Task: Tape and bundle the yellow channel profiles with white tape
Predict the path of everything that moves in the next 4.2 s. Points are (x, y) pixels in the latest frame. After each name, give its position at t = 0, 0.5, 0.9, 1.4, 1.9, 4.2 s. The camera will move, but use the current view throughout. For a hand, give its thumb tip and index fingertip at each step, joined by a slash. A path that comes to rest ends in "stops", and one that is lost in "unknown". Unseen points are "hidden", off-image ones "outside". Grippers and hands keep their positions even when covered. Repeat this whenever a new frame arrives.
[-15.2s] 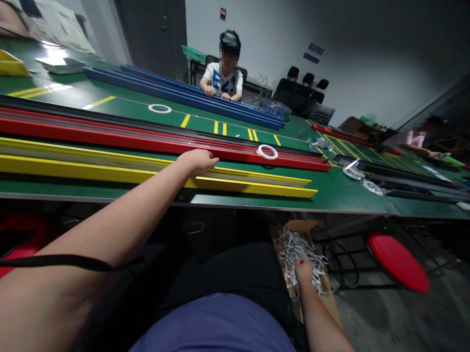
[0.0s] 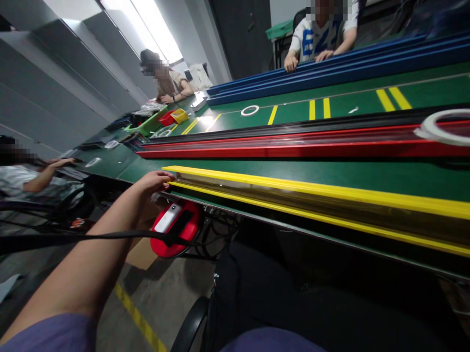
long yellow channel profile: (330, 207) (337, 205) (349, 204) (372, 203) (368, 226) hidden
left hand: (176, 180)/(174, 177) (170, 175)/(168, 179) (197, 244)/(191, 254) (306, 220)/(309, 236) (286, 216)/(290, 218) unknown

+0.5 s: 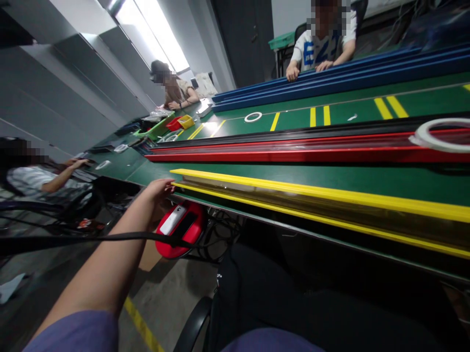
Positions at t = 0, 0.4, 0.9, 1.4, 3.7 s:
long yellow channel profile: (338, 208) (350, 208) (371, 206) (365, 227) hidden
left hand: (176, 177)/(174, 181) (202, 244)/(195, 254) (306, 221)/(310, 238) (287, 216)/(291, 219) unknown

